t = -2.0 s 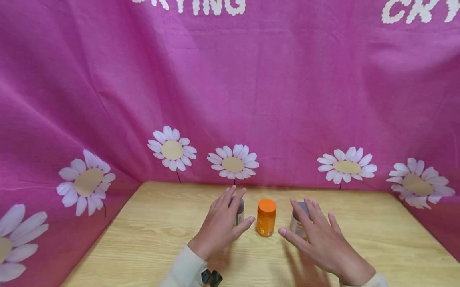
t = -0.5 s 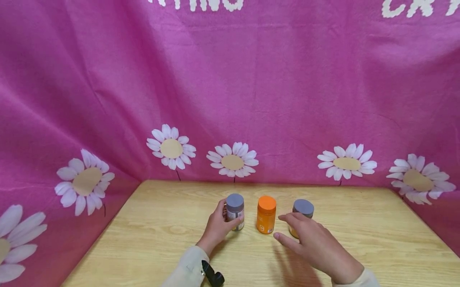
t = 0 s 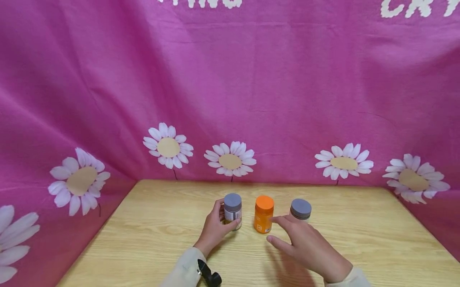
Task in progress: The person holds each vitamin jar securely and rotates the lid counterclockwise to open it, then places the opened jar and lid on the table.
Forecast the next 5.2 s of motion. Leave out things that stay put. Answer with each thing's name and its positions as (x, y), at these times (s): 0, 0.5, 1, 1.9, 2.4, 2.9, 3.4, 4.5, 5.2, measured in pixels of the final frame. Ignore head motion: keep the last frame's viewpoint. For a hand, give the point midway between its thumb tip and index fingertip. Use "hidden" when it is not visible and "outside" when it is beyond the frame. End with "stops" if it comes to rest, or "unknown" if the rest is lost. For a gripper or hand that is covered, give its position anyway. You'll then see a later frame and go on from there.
vitamin jar with white and yellow label: (233, 215) (236, 220) (245, 235) (258, 248) (259, 250) (259, 250) (258, 249) stops
gray lid with orange inside: (232, 201) (236, 206) (250, 218) (272, 236) (273, 237) (272, 236) (272, 237) (268, 238) (273, 239)
left hand: (238, 207) (240, 211) (251, 223) (265, 241) (265, 244) (265, 244) (265, 242) stops
right hand: (269, 226) (264, 227) (262, 225) (265, 230) (266, 230) (266, 230) (267, 232) (262, 234) (271, 227)

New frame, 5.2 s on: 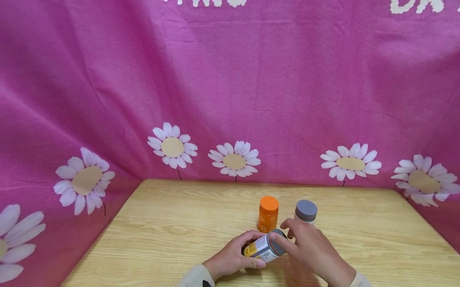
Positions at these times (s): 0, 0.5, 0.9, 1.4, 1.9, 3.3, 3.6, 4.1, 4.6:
right hand: (275, 229) (276, 233) (276, 232) (276, 234) (279, 238) (277, 232) (277, 233) (274, 234) (277, 237)

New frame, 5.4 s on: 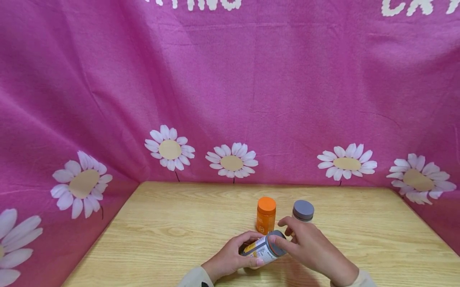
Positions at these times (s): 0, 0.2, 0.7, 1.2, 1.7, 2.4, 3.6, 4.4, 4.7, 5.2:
right hand: (274, 229) (276, 229) (275, 234) (274, 236) (274, 238) (275, 231) (279, 237) (277, 241) stops

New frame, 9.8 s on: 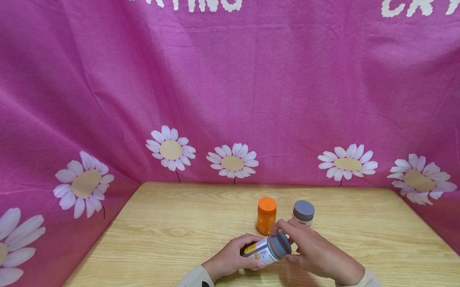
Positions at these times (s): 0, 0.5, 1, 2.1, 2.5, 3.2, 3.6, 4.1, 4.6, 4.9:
vitamin jar with white and yellow label: (260, 252) (259, 252) (259, 253) (262, 250) (261, 244) (245, 228) (235, 218) (227, 212) (223, 211) (221, 210)
gray lid with orange inside: (280, 244) (279, 244) (278, 244) (289, 238) (291, 235) (296, 249) (306, 254) (306, 256) (309, 260) (310, 263)
left hand: (266, 246) (265, 245) (265, 245) (265, 244) (262, 239) (248, 222) (239, 213) (232, 208) (227, 206) (226, 207)
right hand: (280, 243) (274, 238) (272, 235) (282, 235) (285, 234) (291, 246) (300, 252) (300, 252) (303, 258) (304, 262)

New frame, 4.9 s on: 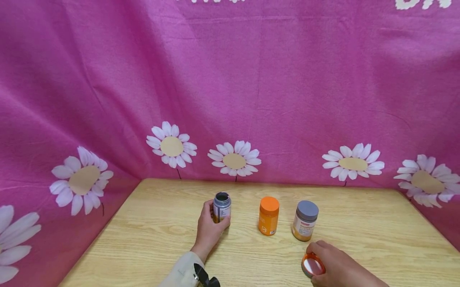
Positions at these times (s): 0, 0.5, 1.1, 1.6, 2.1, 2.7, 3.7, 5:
left hand: (227, 206) (226, 206) (224, 206) (224, 201) (222, 189) (251, 194) (267, 208) (270, 212)
right hand: (306, 264) (308, 266) (309, 266) (307, 264) (306, 262) (299, 251) (284, 228) (283, 226)

